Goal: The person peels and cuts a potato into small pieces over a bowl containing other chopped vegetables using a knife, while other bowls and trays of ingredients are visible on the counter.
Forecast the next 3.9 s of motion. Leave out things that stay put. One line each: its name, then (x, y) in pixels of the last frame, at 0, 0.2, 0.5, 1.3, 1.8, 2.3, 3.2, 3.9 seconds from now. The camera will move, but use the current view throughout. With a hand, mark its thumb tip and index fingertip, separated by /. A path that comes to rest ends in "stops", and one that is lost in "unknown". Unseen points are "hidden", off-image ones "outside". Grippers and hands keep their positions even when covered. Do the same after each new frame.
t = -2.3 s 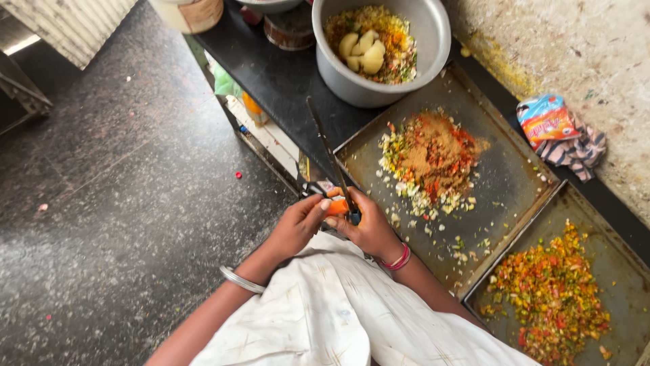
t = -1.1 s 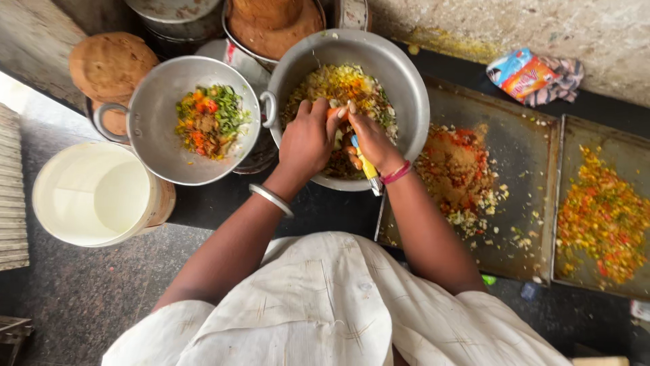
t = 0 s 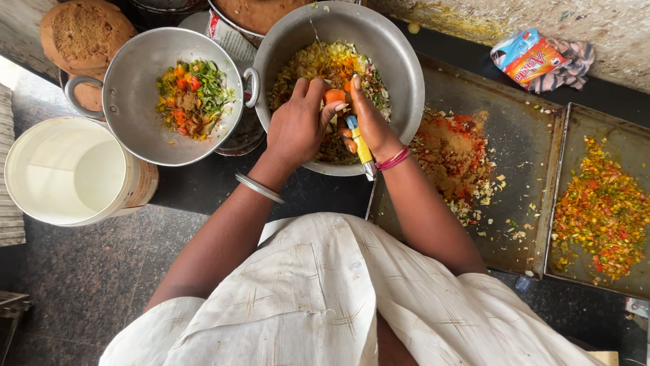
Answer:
left hand: (341, 104)/(324, 91) (344, 105)/(324, 91) (342, 110)/(325, 94) (343, 109)/(320, 97) (322, 112)/(332, 64) (330, 111)/(331, 90) (330, 112)/(325, 94) (329, 112)/(325, 96)
right hand: (362, 78)/(329, 104) (359, 83)/(324, 114) (346, 88)/(321, 108) (366, 78)/(340, 109) (349, 82)/(334, 109) (346, 86)/(330, 105) (345, 86)/(326, 111) (353, 83)/(330, 111)

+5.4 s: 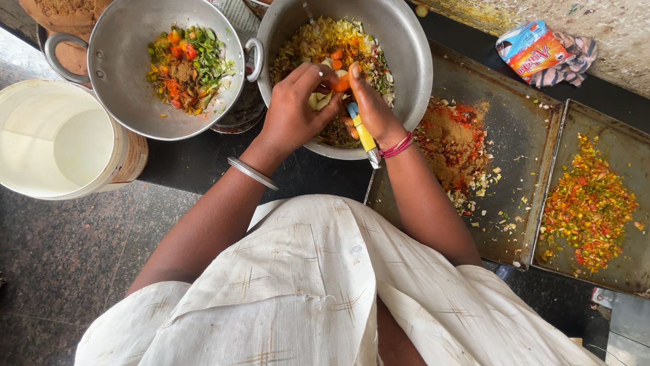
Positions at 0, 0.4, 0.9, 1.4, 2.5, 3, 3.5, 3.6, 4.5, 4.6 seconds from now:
long knife with yellow and blue handle: (342, 83) (342, 88) (343, 87) (345, 87) (413, 116) (572, 288) outside outside outside outside
peeled potato: hidden hidden hidden hidden hidden hidden hidden hidden (649, 346) (630, 338)
right hand: (361, 69)/(333, 90) (352, 73)/(322, 81) (352, 76)/(332, 92) (366, 65)/(333, 88) (408, 172)/(435, 121) (539, 321)/(568, 299) outside outside outside outside

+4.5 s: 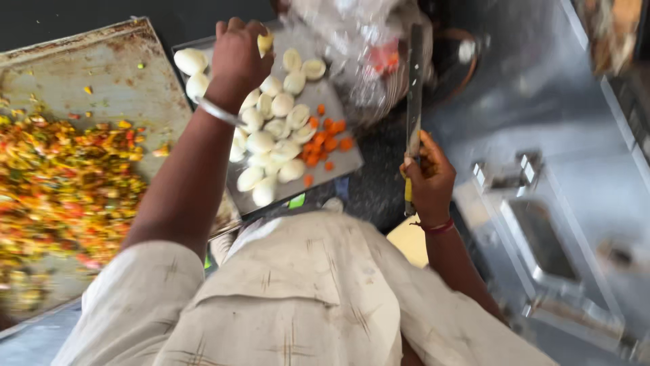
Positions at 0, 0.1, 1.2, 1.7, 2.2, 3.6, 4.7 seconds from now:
long knife with yellow and blue handle: (413, 120) (414, 118) (403, 144) (356, 146) (155, 346) outside outside
peeled potato: (264, 44) (268, 46) hidden (278, 93) outside outside outside
left hand: (273, 50)/(263, 30) (271, 59)/(268, 35) (320, 79)/(314, 67) (285, 114)/(275, 85) outside/(244, 365) outside outside
right hand: (407, 161)/(418, 133) (410, 156)/(421, 129) (409, 179)/(413, 153) (372, 192)/(370, 161) (204, 342)/(180, 327) outside outside

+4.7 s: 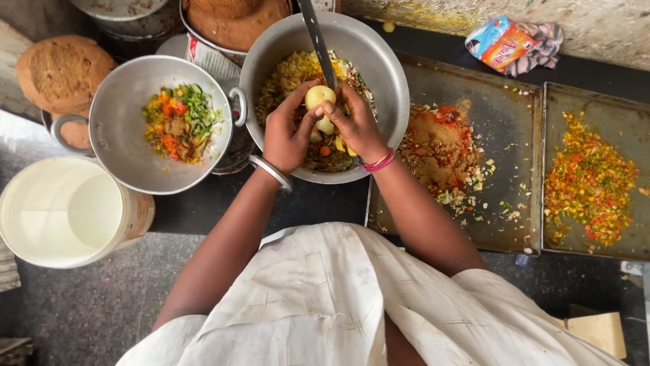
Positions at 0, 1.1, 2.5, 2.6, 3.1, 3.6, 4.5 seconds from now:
long knife with yellow and blue handle: (330, 76) (320, 85) (336, 84) (332, 84) (333, 85) (328, 87) (329, 82)
left hand: (321, 109)/(316, 81) (324, 114)/(313, 86) (323, 118)/(313, 84) (323, 120)/(314, 84) stops
right hand: (326, 103)/(324, 93) (333, 96)/(319, 108) (329, 104)/(325, 110) (324, 109)/(322, 105) (320, 114)/(320, 106) (315, 114)/(318, 109) (319, 113)/(321, 105)

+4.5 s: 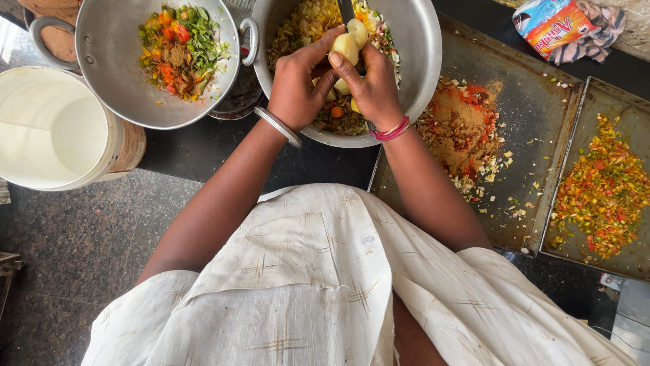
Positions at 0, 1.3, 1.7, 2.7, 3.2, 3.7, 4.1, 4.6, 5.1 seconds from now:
long knife with yellow and blue handle: (349, 22) (354, 23) (350, 25) (341, 34) (344, 36) (343, 39) (344, 31) (354, 18) (359, 22)
left hand: (340, 72)/(342, 27) (337, 75)/(342, 31) (337, 73)/(339, 30) (338, 74)/(332, 30) (341, 74)/(336, 37) (340, 75)/(336, 43) (336, 73)/(339, 35) (337, 77)/(341, 37) (335, 77)/(343, 41)
right hand: (333, 59)/(337, 50) (332, 63)/(338, 48) (332, 61)/(336, 53) (337, 59)/(334, 71) (342, 55)/(341, 77) (339, 63)/(342, 78) (330, 70)/(334, 71) (335, 64)/(341, 59) (337, 63)/(342, 56)

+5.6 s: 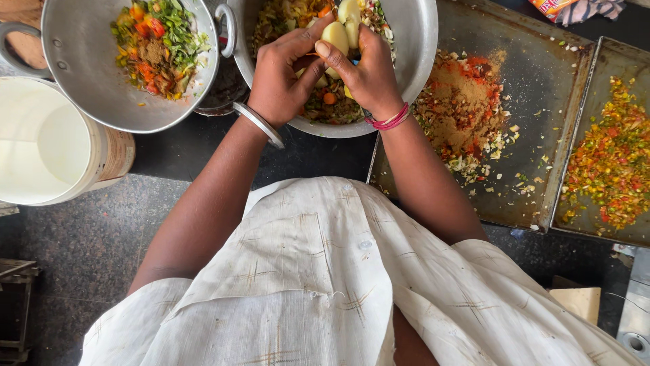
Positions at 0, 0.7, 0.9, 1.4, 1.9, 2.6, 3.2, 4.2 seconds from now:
long knife with yellow and blue handle: (340, 8) hidden hidden hidden hidden (326, 15) (329, 29) (324, 38)
left hand: (325, 63)/(330, 17) (326, 62)/(330, 22) (327, 62)/(330, 22) (326, 60)/(329, 16) (327, 60)/(326, 19) (327, 60)/(324, 21) (331, 58)/(323, 18) (333, 57)/(318, 39)
right hand: (322, 47)/(329, 40) (322, 46)/(329, 39) (322, 45)/(329, 39) (321, 45)/(326, 40) (323, 45)/(325, 46) (325, 43)/(328, 57) (363, 31)/(334, 60) (358, 39)/(326, 67)

